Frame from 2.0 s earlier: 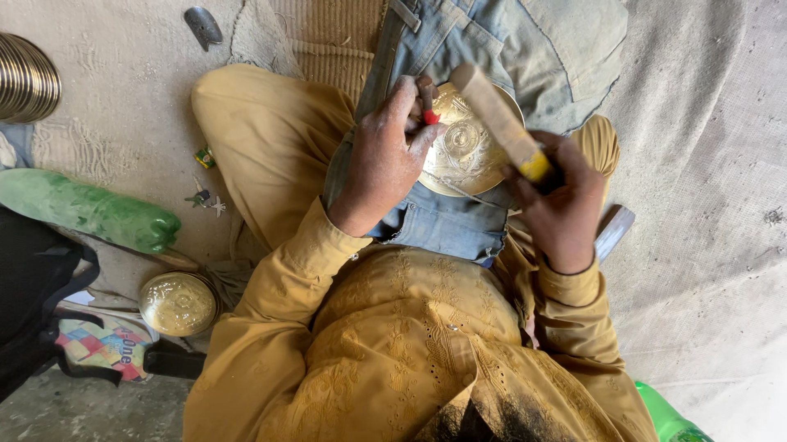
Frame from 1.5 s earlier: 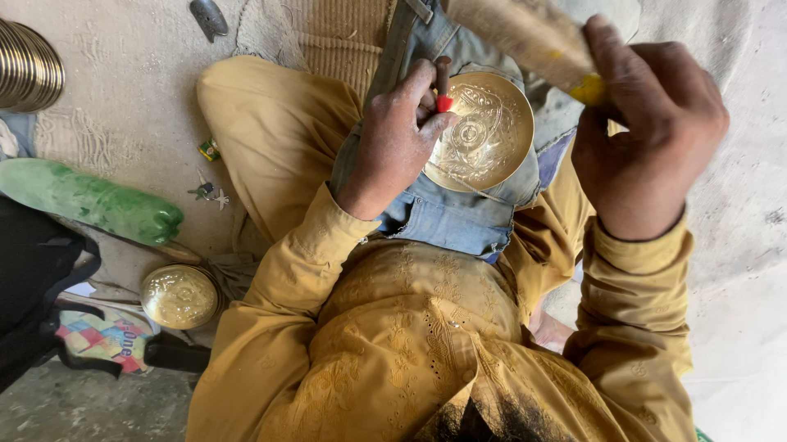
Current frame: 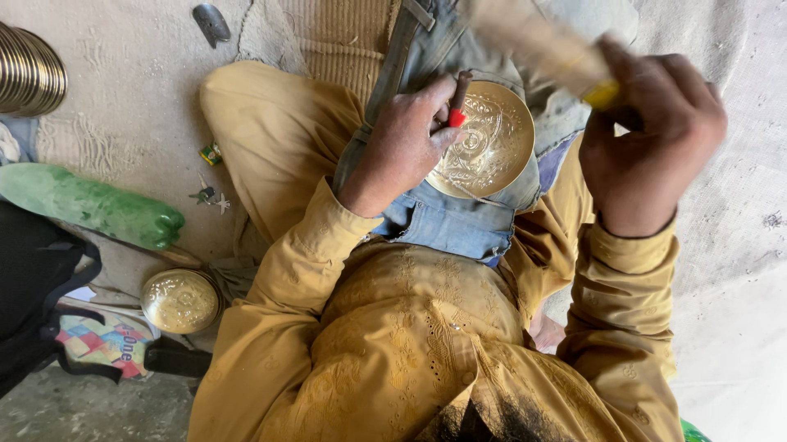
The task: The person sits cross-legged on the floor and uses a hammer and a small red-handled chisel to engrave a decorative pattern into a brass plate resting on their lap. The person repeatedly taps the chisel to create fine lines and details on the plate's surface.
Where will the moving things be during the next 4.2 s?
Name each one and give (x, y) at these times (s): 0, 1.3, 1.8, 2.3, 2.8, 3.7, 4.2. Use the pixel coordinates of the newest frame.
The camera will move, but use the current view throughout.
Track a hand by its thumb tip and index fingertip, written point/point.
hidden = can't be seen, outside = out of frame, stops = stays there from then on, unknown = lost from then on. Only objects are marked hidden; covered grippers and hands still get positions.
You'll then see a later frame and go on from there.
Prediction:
small red-banded chisel: (456, 113) (460, 125) (343, 76) (322, 54) (326, 54) (472, 90) (494, 87)
wooden mallet stick with yellow band: (590, 86) (575, 103) (658, 157) (605, 247) (587, 240) (607, 208) (623, 175)
left hand: (469, 133)/(459, 103) (472, 146)/(468, 110) (371, 82)/(355, 74) (339, 54)/(327, 46) (339, 59)/(328, 48) (485, 100)/(486, 65) (498, 95)/(511, 64)
right hand: (623, 88)/(610, 45) (635, 84)/(597, 68) (621, 156)/(663, 130) (597, 223)/(591, 223) (567, 223)/(549, 217) (565, 232)/(611, 196) (625, 202)/(672, 150)

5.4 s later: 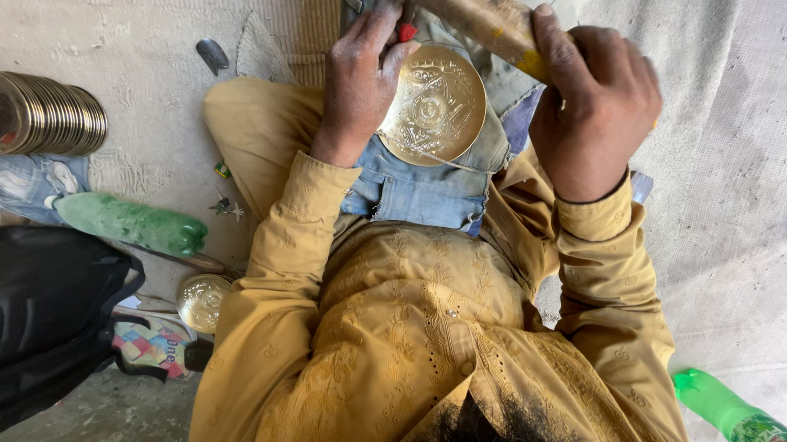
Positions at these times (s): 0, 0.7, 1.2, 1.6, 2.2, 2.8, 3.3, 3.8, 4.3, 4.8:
small red-banded chisel: (407, 29) (404, 29) (404, 27) (403, 28) (400, 28) (393, 30) (389, 30) (384, 34) (381, 38) (376, 46)
wooden mallet stick with yellow band: (523, 52) (522, 39) (536, 27) (539, 21) (534, 13) (519, 15) (515, 3) (500, 5) outside (476, 17)
left hand: (418, 42)/outside (417, 42)/(401, 7) (414, 40)/(402, 3) (411, 42)/(397, 3) (408, 40)/(398, 12) (403, 45)/(390, 8) (397, 44)/(385, 18) (395, 49)/(380, 22) (393, 54)/(377, 30) (391, 59)/(370, 35)
right hand: (571, 65)/(540, 17) (571, 34)/outside (565, 24)/outside (570, 29)/outside (573, 23)/outside (559, 17)/outside (559, 2)/outside (547, 11)/outside outside outside

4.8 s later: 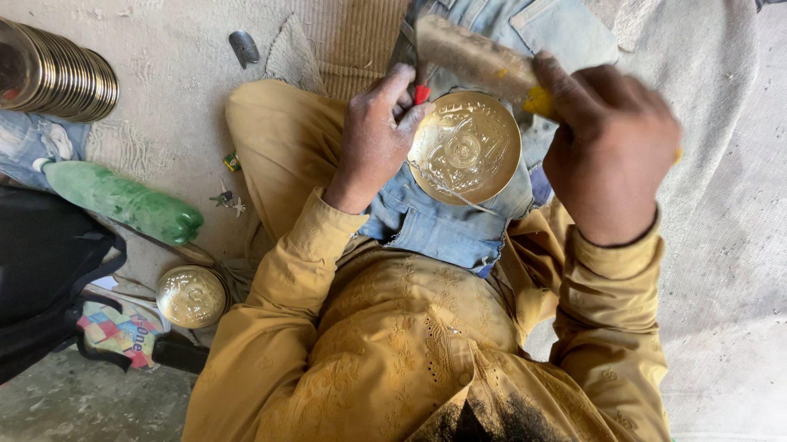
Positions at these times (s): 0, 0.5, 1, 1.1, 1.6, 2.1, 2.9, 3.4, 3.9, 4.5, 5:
small red-banded chisel: (421, 92) (416, 94) (392, 82) (415, 85) (460, 80) (459, 80) (453, 79) (448, 80) (442, 82) (433, 86) (427, 91)
wooden mallet stick with yellow band: (531, 96) (531, 100) (526, 159) (531, 174) (525, 169) (586, 109) (598, 102) (566, 103) (583, 94) (569, 87) (538, 98)
left hand: (432, 107)/(417, 82) (427, 110)/(415, 94) (413, 99)/(399, 76) (432, 99)/(424, 74) (464, 95)/(473, 47) (460, 94)/(465, 45) (456, 94)/(459, 42) (452, 96)/(453, 48) (446, 100)/(440, 65) (442, 98)/(433, 79) (433, 104)/(429, 76)
right hand: (572, 88)/(540, 67) (567, 98)/(542, 66) (512, 178)/(529, 157) (505, 194)/(523, 172) (504, 190)/(521, 161) (605, 133)/(619, 77) (618, 115)/(628, 58) (600, 100)/(580, 73) (616, 103)/(607, 49) (606, 101)/(583, 53) (578, 93)/(548, 62)

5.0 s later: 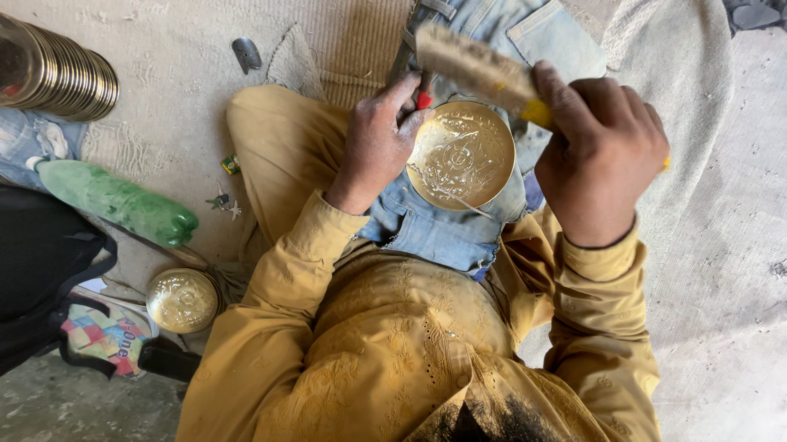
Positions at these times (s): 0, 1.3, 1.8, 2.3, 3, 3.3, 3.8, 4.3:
small red-banded chisel: (424, 98) (408, 109) (401, 114) (393, 116) (426, 109) (452, 98) (477, 96) (465, 91)
wooden mallet stick with yellow band: (529, 106) (517, 101) (508, 123) (503, 119) (538, 169) (537, 153) (520, 168) (549, 154)
left hand: (430, 111)/(427, 84) (417, 126)/(406, 84) (415, 125)/(401, 113) (409, 127)/(394, 112) (428, 121)/(423, 99) (460, 111)/(451, 88) (485, 109)/(495, 74) (478, 100)/(484, 72)
right hand: (566, 102)/(538, 73) (562, 115)/(529, 68) (544, 113)/(511, 88) (542, 122)/(512, 79) (511, 184)/(534, 174) (506, 172)/(531, 156) (502, 182)/(520, 167) (517, 169)/(544, 154)

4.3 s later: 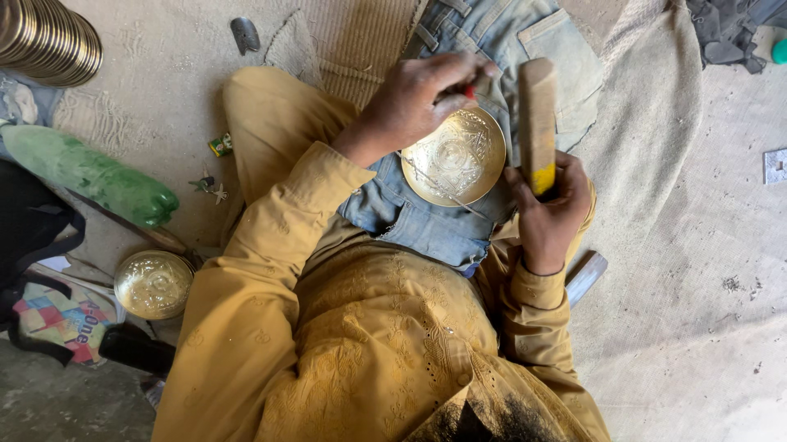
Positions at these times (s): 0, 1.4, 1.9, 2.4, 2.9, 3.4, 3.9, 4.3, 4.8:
small red-banded chisel: (470, 90) (456, 80) (455, 73) (452, 71) (450, 71) (447, 73) (441, 73) (436, 76) (430, 78)
wooden mallet stick with yellow band: (541, 157) (537, 121) (563, 111) (568, 96) (567, 92) (559, 94) (566, 91) (563, 87) (537, 98)
left hand: (481, 100)/(491, 73) (458, 92)/(469, 61) (456, 89)/(463, 43) (454, 87)/(460, 46) (450, 87)/(459, 33) (449, 88)/(454, 43) (443, 93)/(448, 51) (438, 93)/(438, 56) (436, 92)/(425, 68)
right hand: (511, 170)/(537, 157) (525, 145)/(551, 103) (587, 121)/(590, 82) (598, 129)/(597, 72) (603, 107)/(597, 70) (589, 104)/(580, 62) (591, 105)/(594, 56) (591, 106)/(594, 45) (565, 98)/(550, 78)

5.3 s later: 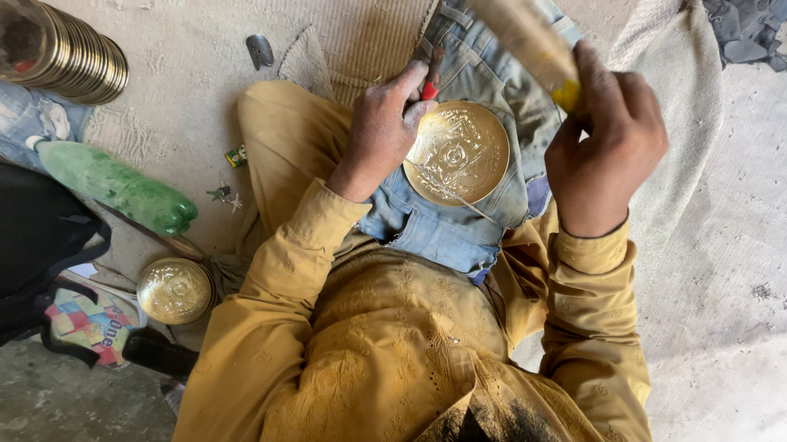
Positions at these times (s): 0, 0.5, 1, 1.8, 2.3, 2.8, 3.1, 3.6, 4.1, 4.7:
small red-banded chisel: (429, 88) (426, 94) (422, 95) (415, 99) (409, 101) (388, 108) (364, 104) (402, 104) (465, 100) (471, 98)
wooden mallet stick with yellow band: (561, 86) (532, 103) (543, 89) (537, 85) (514, 95) (528, 100) (517, 144) (532, 147) (568, 175) (586, 149)
engraved brass plate: (456, 153) (456, 153) (456, 153) (456, 153) (456, 153) (456, 153) (456, 159) (456, 165) (451, 169) (451, 169)
left hand: (434, 104)/(425, 85) (434, 107)/(427, 81) (430, 110)/(416, 93) (424, 115)/(407, 99) (418, 117)/(403, 105) (404, 116)/(392, 108) (382, 114)/(367, 109) (417, 113)/(407, 97) (470, 115)/(479, 78) (470, 117)/(486, 78)
right hand: (601, 97)/(588, 45) (567, 98)/(540, 75) (578, 90)/(555, 52) (571, 88)/(546, 50) (553, 95)/(525, 68) (522, 110)/(533, 63) (507, 159)/(524, 141) (500, 173)/(524, 153) (532, 196)/(557, 177) (584, 169)/(616, 127)

